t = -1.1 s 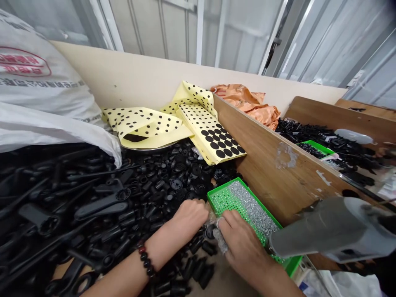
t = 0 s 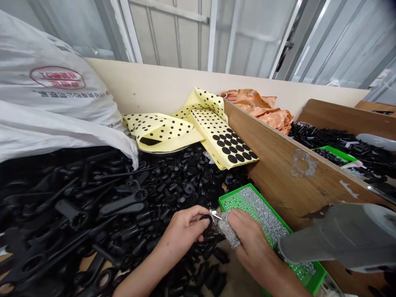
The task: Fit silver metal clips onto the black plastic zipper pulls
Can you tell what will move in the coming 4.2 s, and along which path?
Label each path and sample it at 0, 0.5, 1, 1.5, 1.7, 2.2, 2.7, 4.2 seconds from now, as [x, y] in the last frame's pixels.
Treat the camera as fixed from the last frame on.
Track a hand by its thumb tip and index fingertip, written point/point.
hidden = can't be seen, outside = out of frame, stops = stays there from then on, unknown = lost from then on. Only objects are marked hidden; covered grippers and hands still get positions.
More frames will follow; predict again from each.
round black plastic piece: [206, 219] [197, 238] [185, 251] [183, 248] [180, 251] [185, 262] [186, 270] hidden
flat silver metal clip: [216, 216] [206, 231] [192, 251] [191, 247] [192, 251] [193, 254] [195, 263] hidden
left hand: [207, 220]/[212, 218] [201, 246]/[206, 232] [185, 259]/[194, 242] [182, 252]/[185, 234] [182, 260]/[185, 239] [182, 257]/[188, 244] [184, 253]/[192, 259] [192, 280]/[197, 258]
right hand: [239, 236]/[231, 238] [221, 247]/[210, 259] [196, 249]/[197, 255] [219, 261]/[200, 246] [223, 263]/[200, 247] [216, 261]/[202, 270] [216, 276]/[211, 285] [215, 280]/[202, 280]

